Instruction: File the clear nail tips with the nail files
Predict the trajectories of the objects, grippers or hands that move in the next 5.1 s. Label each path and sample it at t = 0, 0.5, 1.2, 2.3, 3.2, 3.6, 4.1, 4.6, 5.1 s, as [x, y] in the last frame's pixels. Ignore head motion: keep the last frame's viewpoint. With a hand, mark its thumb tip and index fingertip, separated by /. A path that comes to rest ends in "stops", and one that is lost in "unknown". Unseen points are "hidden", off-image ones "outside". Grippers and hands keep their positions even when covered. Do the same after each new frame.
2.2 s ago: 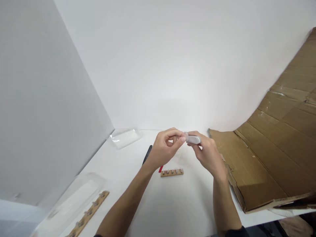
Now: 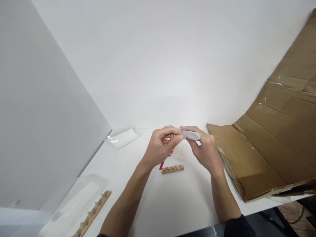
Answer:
grey nail buffer file: [187, 134] [186, 133] [186, 134] [185, 134] [185, 135] [184, 136] [186, 135] [193, 126] [186, 132]
clear nail tip: [183, 135] [184, 136] [183, 134] [183, 135] [183, 137] [181, 135] [182, 135] [177, 127] [175, 127]
left hand: [184, 135]/[181, 141] [183, 135]/[182, 139] [183, 135]/[183, 139] [181, 135]/[182, 140] [182, 136]/[181, 141] [182, 136]/[181, 142] [184, 136]/[182, 142] [173, 129]/[175, 133] [171, 128]/[176, 132]
right hand: [188, 136]/[180, 130] [189, 137]/[180, 132] [188, 137]/[179, 132] [186, 138]/[179, 139] [184, 138]/[177, 139] [183, 139]/[176, 140] [184, 139]/[180, 142] [196, 130]/[187, 117] [191, 135]/[182, 123]

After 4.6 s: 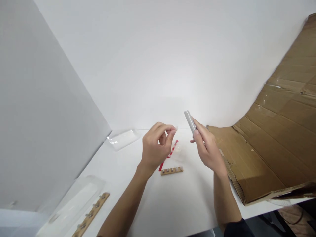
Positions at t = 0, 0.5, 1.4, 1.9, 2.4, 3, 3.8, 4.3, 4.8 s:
grey nail buffer file: [193, 127] [185, 133] [185, 134] [188, 132] [191, 128] [189, 128] [183, 133] [182, 132] [189, 129]
right hand: [195, 131]/[187, 119] [191, 137]/[182, 125] [190, 138]/[183, 127] [191, 138]/[184, 126] [192, 134]/[185, 124] [191, 133]/[184, 123] [188, 136]/[181, 126] [186, 137]/[179, 127] [190, 134]/[184, 124]

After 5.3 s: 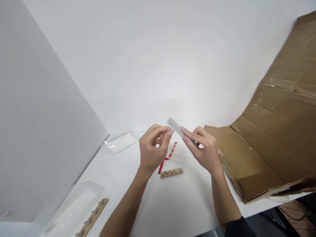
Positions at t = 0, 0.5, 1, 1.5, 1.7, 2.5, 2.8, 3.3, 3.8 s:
grey nail buffer file: [182, 133] [185, 131] [185, 131] [183, 134] [185, 131] [185, 134] [187, 134] [188, 131] [189, 132]

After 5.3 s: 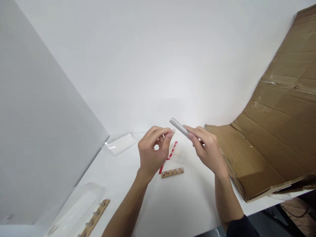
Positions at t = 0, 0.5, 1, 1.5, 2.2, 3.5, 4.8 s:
grey nail buffer file: [186, 131] [182, 135] [181, 136] [180, 135] [179, 136] [181, 134] [181, 137]

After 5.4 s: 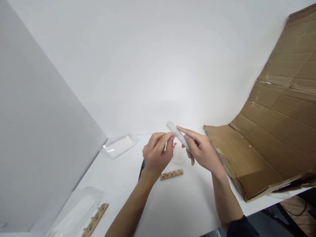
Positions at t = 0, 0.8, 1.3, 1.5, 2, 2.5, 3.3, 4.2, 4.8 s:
grey nail buffer file: [180, 136] [180, 135] [179, 136] [179, 137] [180, 128] [175, 134] [179, 130] [184, 128] [190, 129]
clear nail tip: [176, 134] [176, 133] [175, 134] [175, 134] [162, 127] [165, 131] [173, 134] [176, 133] [180, 137]
left hand: [170, 135]/[174, 136] [170, 135]/[174, 136] [169, 134]/[174, 135] [170, 135]/[174, 136] [165, 128]/[163, 134] [169, 130]/[170, 133] [170, 134]/[172, 137] [173, 135]/[176, 138] [177, 138]/[180, 140]
right hand: [185, 137]/[176, 126] [185, 137]/[176, 127] [184, 136]/[175, 128] [185, 136]/[175, 128] [185, 135]/[180, 121] [177, 140]/[172, 125] [183, 136]/[178, 122] [185, 130]/[178, 127] [181, 133]/[179, 135]

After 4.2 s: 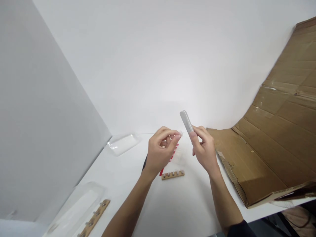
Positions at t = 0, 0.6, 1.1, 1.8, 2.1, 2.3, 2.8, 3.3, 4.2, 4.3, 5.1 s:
grey nail buffer file: [189, 128] [195, 130] [197, 132] [199, 132] [198, 133] [197, 134] [201, 132] [201, 132] [188, 134] [186, 136] [194, 134]
clear nail tip: [181, 134] [185, 137] [186, 137] [190, 136] [189, 136] [186, 136] [184, 136] [184, 135] [179, 133] [177, 133] [182, 137]
left hand: [178, 135]/[181, 138] [182, 138]/[185, 141] [182, 137]/[186, 140] [183, 138]/[188, 138] [180, 138]/[186, 138] [178, 137]/[183, 139] [178, 135]/[182, 139] [180, 135]/[182, 138] [172, 132]/[177, 136] [170, 132]/[176, 136] [172, 136]/[180, 139]
right hand: [190, 131]/[183, 128] [186, 133]/[184, 135] [186, 133]/[184, 131] [189, 129]/[186, 132] [189, 130]/[185, 135] [188, 132]/[185, 136] [187, 135]/[186, 134] [187, 133]/[186, 132] [192, 139]/[183, 127] [192, 140]/[182, 128] [198, 140]/[188, 130]

